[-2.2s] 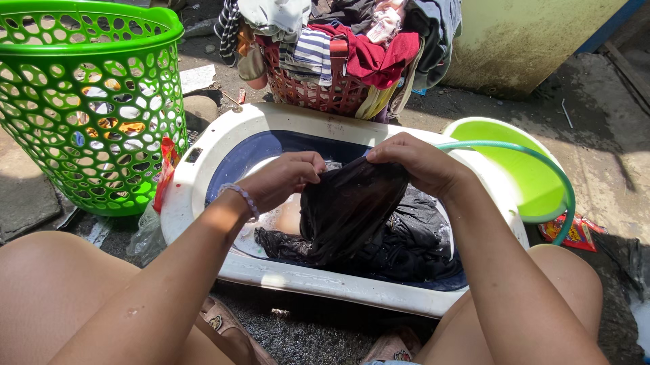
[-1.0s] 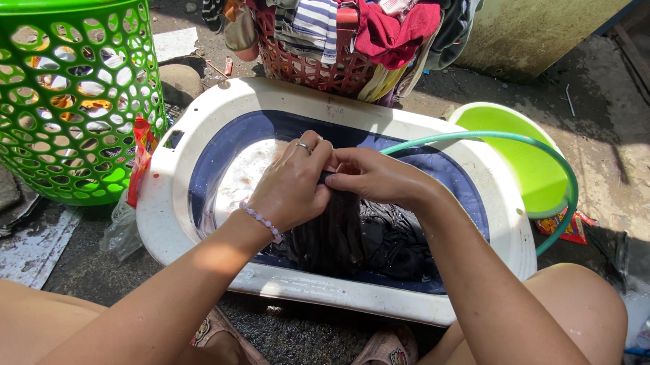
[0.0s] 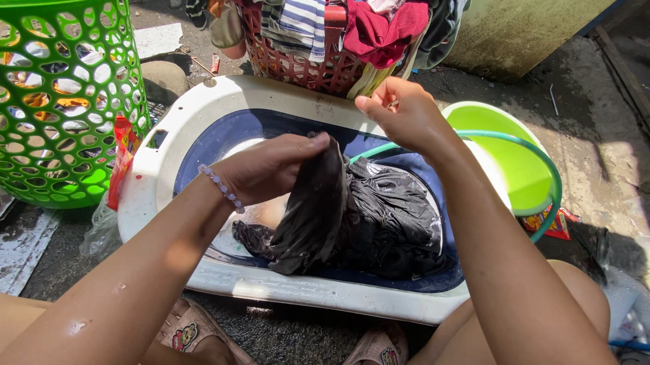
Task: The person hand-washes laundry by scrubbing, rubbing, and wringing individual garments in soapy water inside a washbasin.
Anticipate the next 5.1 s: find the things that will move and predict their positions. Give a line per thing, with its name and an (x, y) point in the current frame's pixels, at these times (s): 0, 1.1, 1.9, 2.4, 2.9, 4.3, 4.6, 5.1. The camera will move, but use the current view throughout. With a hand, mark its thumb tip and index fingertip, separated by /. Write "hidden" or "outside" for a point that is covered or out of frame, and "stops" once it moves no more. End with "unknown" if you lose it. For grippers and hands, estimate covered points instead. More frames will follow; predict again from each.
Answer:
black garment: (313, 208) (322, 188) (309, 182) (354, 113) (410, 127) (334, 209) (300, 211) (332, 169)
left hand: (326, 135)/(340, 163) (333, 136)/(356, 130) (260, 81)/(292, 78) (319, 196)/(305, 155) (343, 195)/(336, 160) (338, 168)/(346, 182) (334, 130)/(328, 128) (281, 109)/(301, 105)
right hand: (363, 105)/(383, 113) (276, 171)/(269, 180) (306, 160)/(320, 128) outside unknown

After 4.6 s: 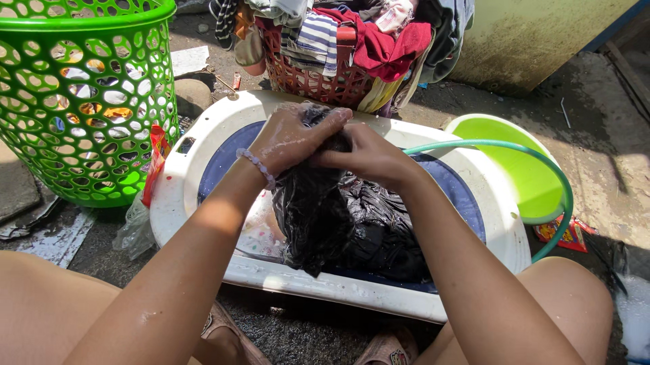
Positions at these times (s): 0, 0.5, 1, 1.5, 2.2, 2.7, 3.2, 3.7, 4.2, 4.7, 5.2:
black garment: (310, 198) (338, 157) (333, 190) (370, 138) (323, 194) (338, 145) (330, 198) (358, 147) (319, 209) (290, 200) (356, 121)
left hand: (340, 125)/(336, 126) (295, 107)/(313, 105) (316, 107)/(328, 128) (301, 156)/(311, 161) (346, 137)/(337, 144) (298, 135)/(306, 136) (337, 132)/(347, 152) (333, 184)/(326, 172) (307, 132)/(330, 145) (340, 83)/(332, 71) (317, 144)/(323, 135)
right hand: (331, 159)/(317, 117) (398, 68)/(374, 69) (343, 96)/(349, 117) outside (341, 139)/(355, 109) (417, 56)/(397, 65) (339, 96)/(335, 118) (447, 37)/(432, 37) (304, 120)/(311, 134) (314, 151)/(318, 100) (446, 17)/(416, 19)

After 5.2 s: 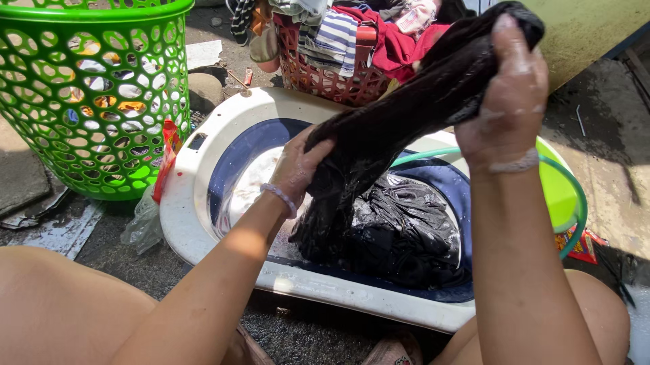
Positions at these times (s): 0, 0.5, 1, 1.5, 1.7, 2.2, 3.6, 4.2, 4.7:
black garment: (386, 127) (363, 190) (394, 120) (346, 182) (339, 189) (360, 166) (369, 121) (346, 173) (363, 182)
left hand: (341, 147)/(346, 138) (371, 131)/(380, 149) (342, 172)/(338, 162) (346, 155)/(342, 138) (353, 138)/(335, 141) (336, 170)/(332, 152) (301, 111)/(334, 116) (351, 109)/(323, 123) (365, 171)/(356, 152)
right hand: (498, 25)/(464, 25) (372, 101)/(369, 123) (489, 15)/(475, 21) (341, 124)/(352, 120) (367, 146)/(378, 141) (447, 89)/(439, 103) outside/(455, 22) (364, 121)/(388, 99) (414, 73)/(397, 78)

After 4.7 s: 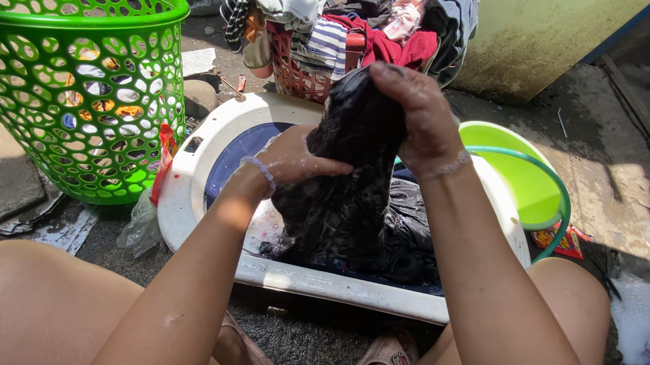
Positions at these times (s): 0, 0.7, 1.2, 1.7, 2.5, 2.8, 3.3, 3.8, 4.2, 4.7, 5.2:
black garment: (347, 177) (329, 208) (359, 157) (323, 124) (347, 186) (371, 152) (344, 188) (366, 134) (348, 140) (348, 158) (338, 144)
left hand: (349, 167)/(341, 150) (330, 132)/(344, 148) (350, 188)/(342, 155) (311, 124)/(345, 119) (331, 194)/(328, 168) (314, 134)/(333, 136) (348, 124)/(363, 141) (339, 174)/(328, 159) (326, 127)/(340, 125) (362, 171)/(326, 141) (320, 135)/(324, 111)
right hand: (387, 74)/(373, 80) (323, 104)/(326, 129) (382, 102)/(372, 99) (341, 108)/(337, 106) (382, 127)/(377, 139) (479, 59)/(446, 65) (365, 95)/(361, 122) (423, 71)/(415, 73) (363, 74)/(353, 90) (372, 89)/(366, 105) (382, 165)/(354, 195)

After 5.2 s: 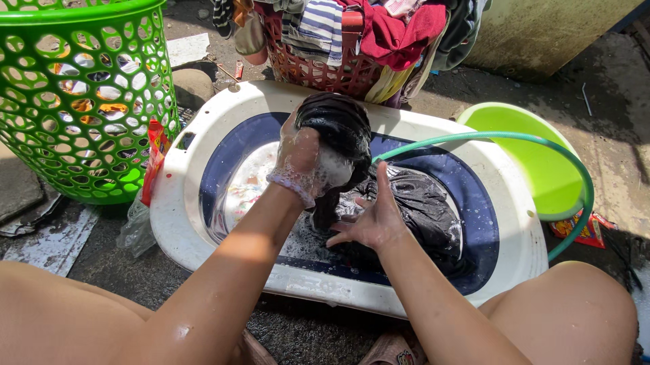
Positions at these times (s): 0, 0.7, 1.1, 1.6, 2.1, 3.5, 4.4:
black garment: (335, 142) (328, 149) (344, 166) (302, 140) hidden hidden hidden
left hand: (315, 133)/(319, 106) (306, 114)/(331, 117) (328, 128)/(339, 126) (269, 114)/(275, 107) outside (367, 188)/(361, 195) (307, 198)/(306, 199)
right hand: (385, 163)/(356, 194) (368, 115)/(345, 113) (337, 162)/(313, 170) (354, 124)/(323, 138) (344, 201)/(333, 204) (359, 207)/(370, 195) (379, 186)/(379, 183)

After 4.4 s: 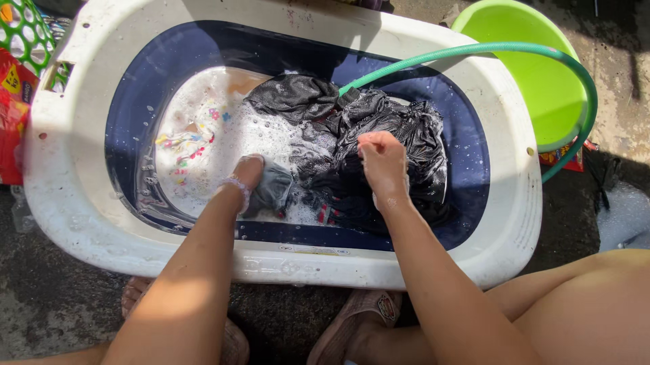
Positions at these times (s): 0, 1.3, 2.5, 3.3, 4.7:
light blue garment with patterned trim: (270, 190) (310, 154) (407, 235) (329, 208) (297, 189)
left hand: (266, 161)/(265, 160) (240, 100)/(199, 90) (288, 203)/(264, 179) (270, 141)/(272, 143) (287, 136)/(307, 101)
right hand: (359, 147)/(358, 141) (335, 94)/(320, 117) (543, 62)/(492, 76) (412, 145)/(411, 145) (257, 150)/(235, 155)

